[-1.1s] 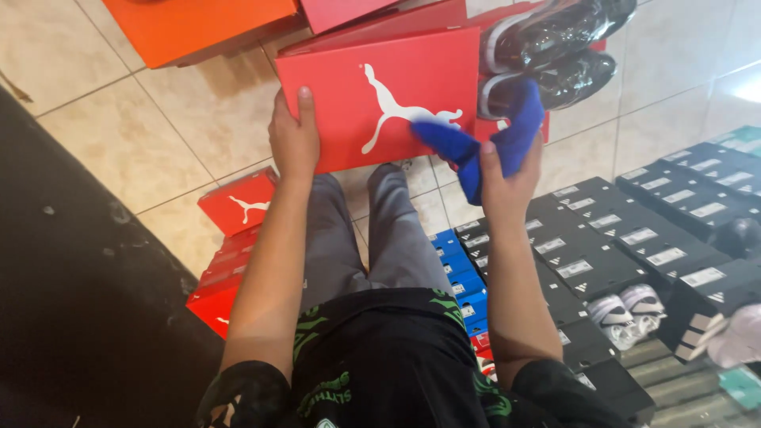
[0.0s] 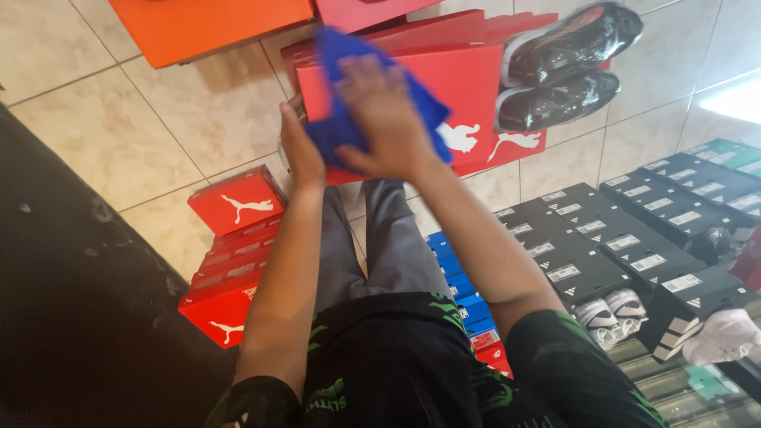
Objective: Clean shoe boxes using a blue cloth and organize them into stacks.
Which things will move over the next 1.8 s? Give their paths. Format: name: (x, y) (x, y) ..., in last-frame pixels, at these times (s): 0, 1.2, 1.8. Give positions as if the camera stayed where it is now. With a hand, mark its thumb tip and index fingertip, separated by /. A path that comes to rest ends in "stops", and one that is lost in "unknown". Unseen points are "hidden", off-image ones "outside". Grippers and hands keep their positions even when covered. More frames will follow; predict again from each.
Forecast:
blue cloth: (371, 107) (382, 106) (441, 100)
left hand: (281, 108)/(310, 92) (330, 113)/(302, 81) (317, 110)/(293, 83)
right hand: (341, 151)/(336, 79) (352, 171)/(348, 106) (408, 153)/(421, 88)

